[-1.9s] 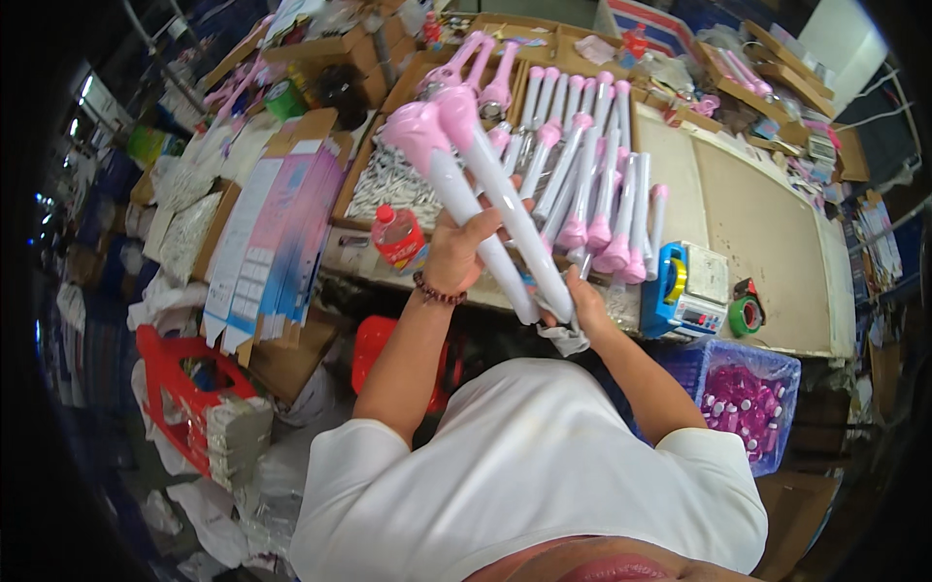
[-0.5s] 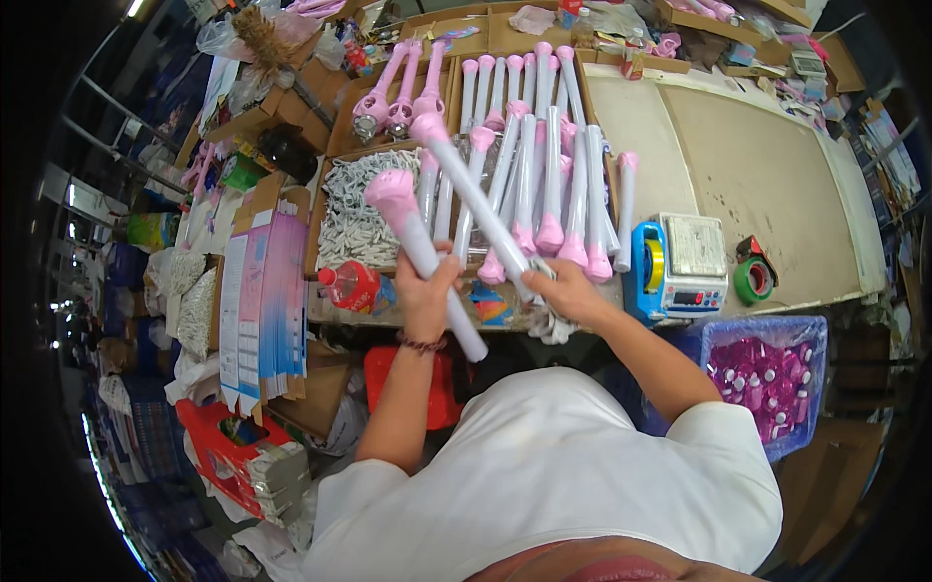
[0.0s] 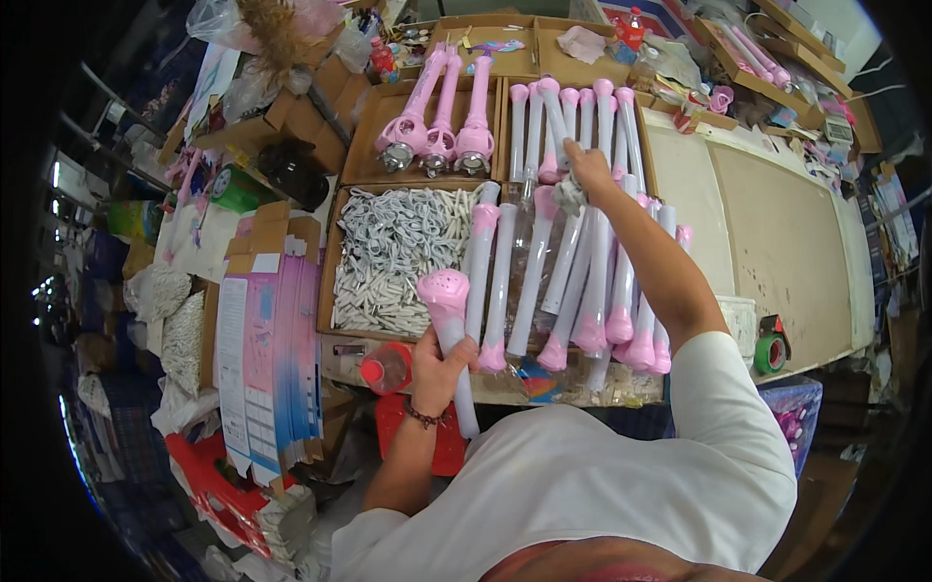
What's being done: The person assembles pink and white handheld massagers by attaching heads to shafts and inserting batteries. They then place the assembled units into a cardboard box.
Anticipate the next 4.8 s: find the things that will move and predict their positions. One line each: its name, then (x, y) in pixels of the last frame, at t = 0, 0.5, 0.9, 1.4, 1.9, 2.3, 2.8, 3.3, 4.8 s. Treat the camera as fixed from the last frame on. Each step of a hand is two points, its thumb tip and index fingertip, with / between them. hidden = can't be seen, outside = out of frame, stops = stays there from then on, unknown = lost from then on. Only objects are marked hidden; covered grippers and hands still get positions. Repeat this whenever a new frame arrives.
white wand with pink head: (454, 352) (475, 340) (509, 383) (589, 471) (563, 489) (542, 450) (626, 458) (621, 423) (612, 494)
grey wiping cloth: (569, 195) (561, 192) (603, 313) (662, 391) (609, 487) (642, 476) (670, 458) (654, 438) (693, 507)
left hand: (470, 341)/(464, 328) (501, 326)/(485, 315) (540, 373)/(514, 350) (636, 450)/(625, 425) (589, 493)/(602, 471) (581, 463)/(587, 442) (632, 456)/(639, 415) (617, 430)/(611, 391) (603, 499)/(622, 468)
right hand: (564, 143)/(566, 167) (585, 151)/(556, 154) (643, 270)/(612, 262) (669, 393)/(649, 387) (621, 500)/(623, 478) (622, 442)/(615, 441) (700, 455)/(683, 405) (717, 414)/(690, 359) (729, 454)/(695, 460)

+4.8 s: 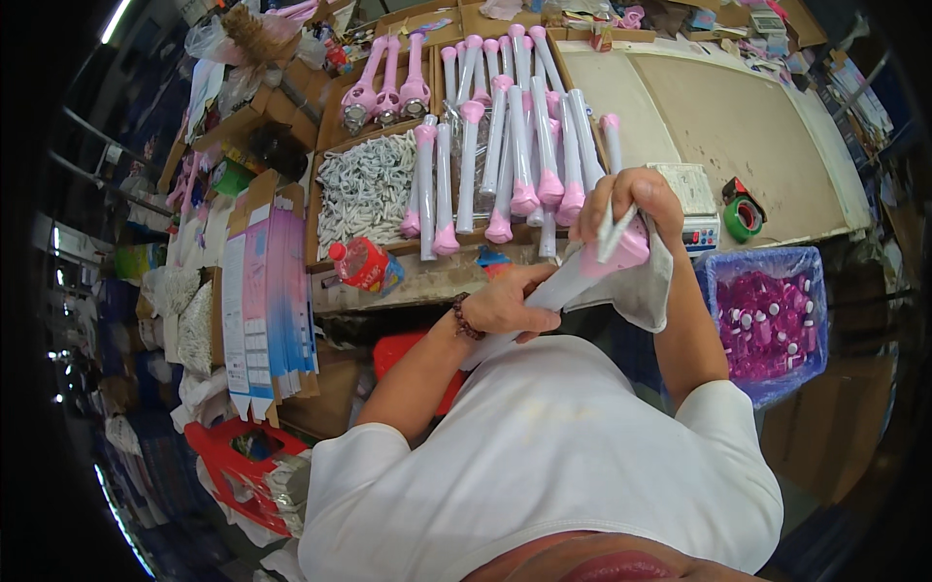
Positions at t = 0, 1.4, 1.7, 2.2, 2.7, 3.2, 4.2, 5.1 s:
white wand with pink head: (548, 295) (524, 242) (535, 262) (548, 267) (544, 264) (551, 261) (569, 249) (585, 249)
grey wiping cloth: (638, 282) (567, 179) (554, 144) (599, 216) (594, 215) (596, 217) (592, 243) (606, 268)
left hand: (554, 324)/(571, 295) (527, 227)/(525, 219) (547, 239)/(544, 234) (536, 239)/(558, 254) (527, 237)/(552, 256) (544, 234)/(555, 252) (570, 248)/(558, 234) (578, 265)/(566, 241)
right hand: (634, 191)/(607, 217) (609, 113)/(568, 109) (572, 158)/(560, 127) (623, 168)/(600, 135) (627, 154)/(589, 132) (600, 166)/(586, 135) (637, 162)/(586, 144) (646, 187)/(582, 183)

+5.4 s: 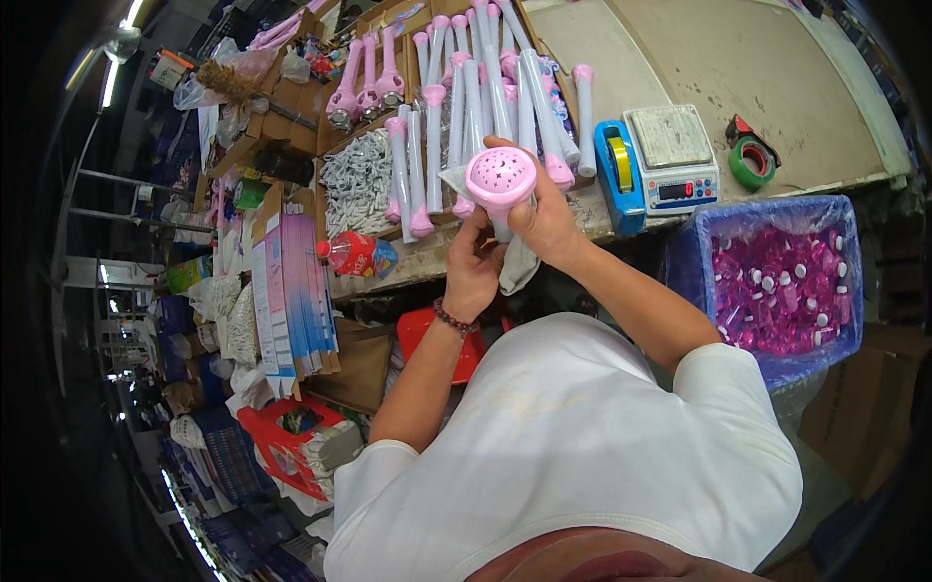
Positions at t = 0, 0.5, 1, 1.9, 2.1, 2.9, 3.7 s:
white wand with pink head: (501, 221) (474, 246) (418, 244) (344, 304) (313, 329) (325, 301) (340, 275)
grey wiping cloth: (518, 259) (543, 285) (529, 282) (511, 278) (471, 267) (474, 233) (491, 245)
left hand: (509, 244)/(495, 206) (502, 260)/(494, 200) (339, 214)/(351, 216) (331, 289)/(343, 289) (315, 309)/(321, 311) (339, 295)/(340, 289) (355, 275)/(360, 272)
right hand: (522, 213)/(490, 141) (501, 218)/(459, 238) (498, 287)/(490, 251) (500, 256)/(485, 249) (480, 265)/(458, 246) (478, 214)/(481, 211) (494, 247)/(505, 237)

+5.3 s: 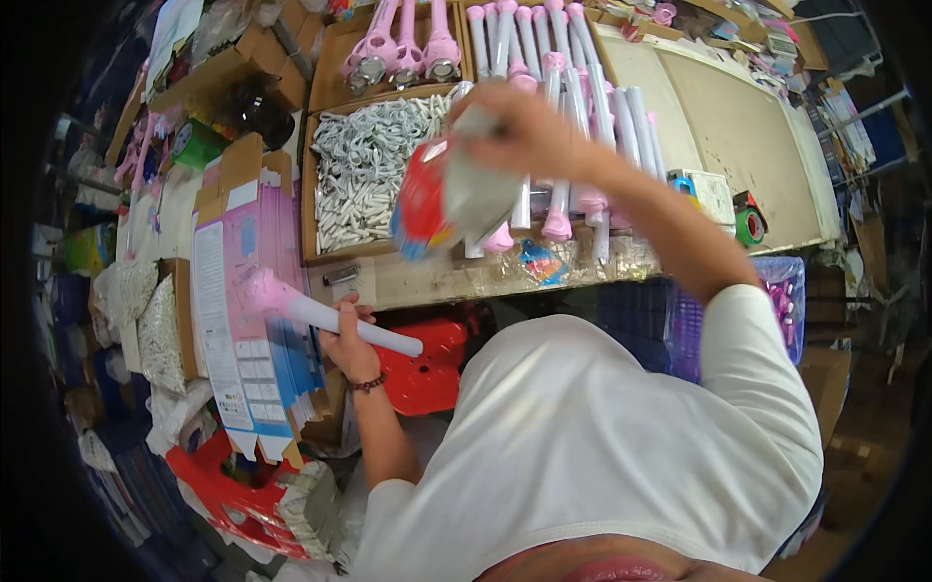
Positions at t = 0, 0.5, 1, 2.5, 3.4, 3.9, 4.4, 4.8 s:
white wand with pink head: (335, 320) (390, 294) (436, 343) (449, 205) (663, 203) (673, 198) (638, 180) (644, 184)
grey wiping cloth: (478, 178) (676, 45) (655, 57) (652, 83) stops
plastic bottle with red label: (425, 196) (657, 32) (644, 43) (655, 44) stops
bunch of pink and white wands: (568, 182) (568, 182) (568, 182) (568, 182) (568, 182) (568, 182) (450, 166) (473, 138)
left hand: (351, 301)/(353, 296) (405, 284)/(405, 288) (443, 331)/(439, 338) (457, 189)/(455, 196) (490, 183)/(439, 151) (472, 175)/(426, 161) (459, 169)/(431, 169) (453, 134)/(475, 147)
right hand: (452, 173)/(447, 150) (673, 6)/outside (657, 26)/(663, 15) (571, 286)/(567, 271) (648, 256)/(641, 241) (656, 246)/(651, 236) (622, 232)/(619, 221) (620, 233)/(619, 225)

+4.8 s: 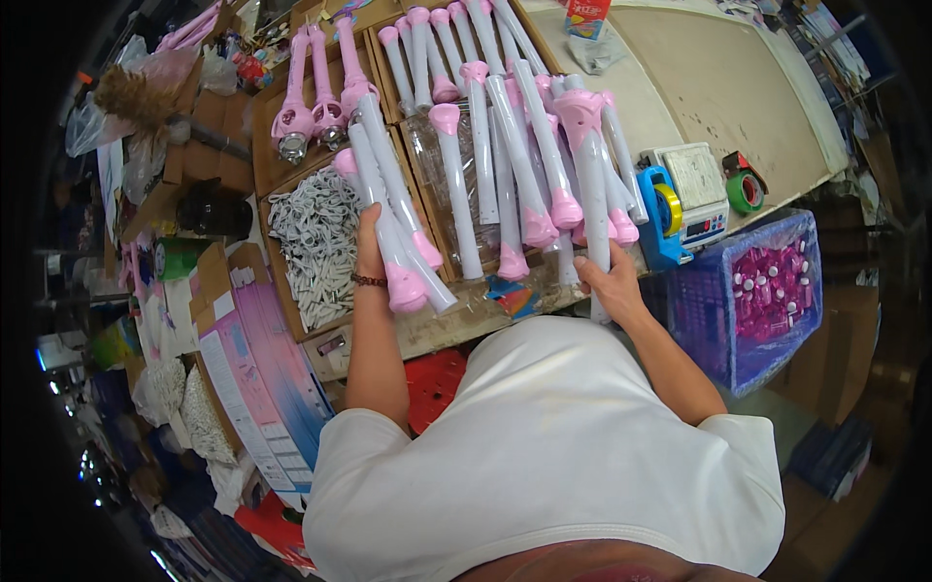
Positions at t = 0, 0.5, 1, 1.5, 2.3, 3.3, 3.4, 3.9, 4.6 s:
white wand with pink head: (593, 201) (610, 206) (572, 117) (328, 229) (319, 237) stops
bunch of pink and white wands: (390, 211) (430, 204) (432, 244) (468, 228) (474, 230) (503, 179) (502, 178) (510, 167) (503, 157)
left hand: (377, 203)/(408, 202) (399, 199)/(450, 194) (432, 240)/(448, 228) (475, 250)/(470, 229) (465, 247)/(459, 232) (441, 189)/(443, 181) (441, 188)/(444, 180) (459, 173)/(461, 166) (451, 165)/(471, 162)
right hand: (576, 262)/(578, 245) (590, 264)/(594, 257) (555, 230)/(554, 197) (362, 269)/(376, 268) (364, 270)/(356, 244) (579, 153)/(604, 121) (573, 152)/(593, 124) (551, 145)/(556, 146) (543, 139)/(538, 150)

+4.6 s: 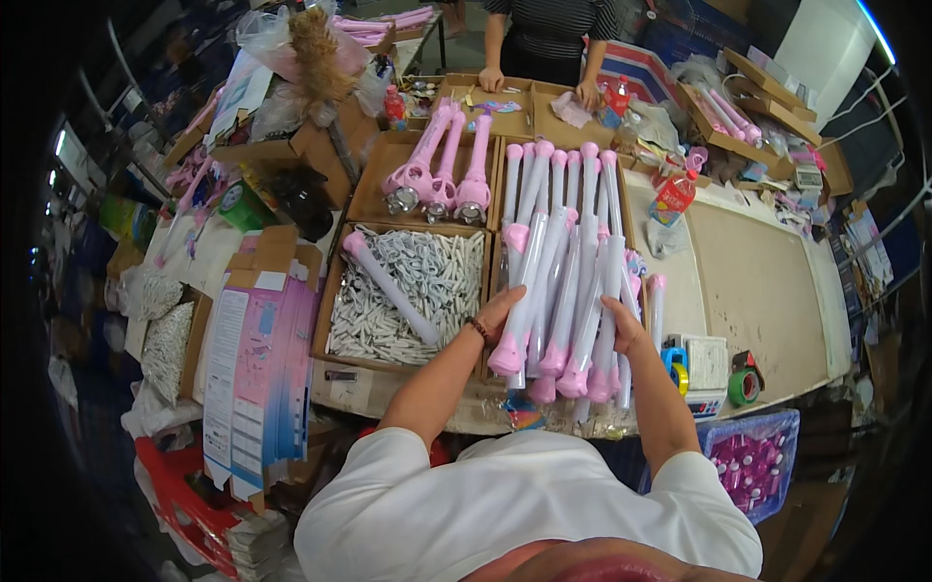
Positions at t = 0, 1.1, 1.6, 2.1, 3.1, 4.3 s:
bunch of pink and white wands: (562, 298) (549, 305) (547, 301) (555, 304) (556, 316) (396, 562)
left hand: (524, 288)/(537, 292) (521, 291)/(541, 297) (524, 291)/(539, 295) (524, 302)/(541, 287) (525, 340)/(535, 309) outside/(378, 561)
right hand: (600, 296)/(591, 304) (570, 303)/(559, 306) (568, 304)/(556, 304) (575, 325)/(574, 290) (576, 348)/(570, 315) (415, 561)/(400, 527)

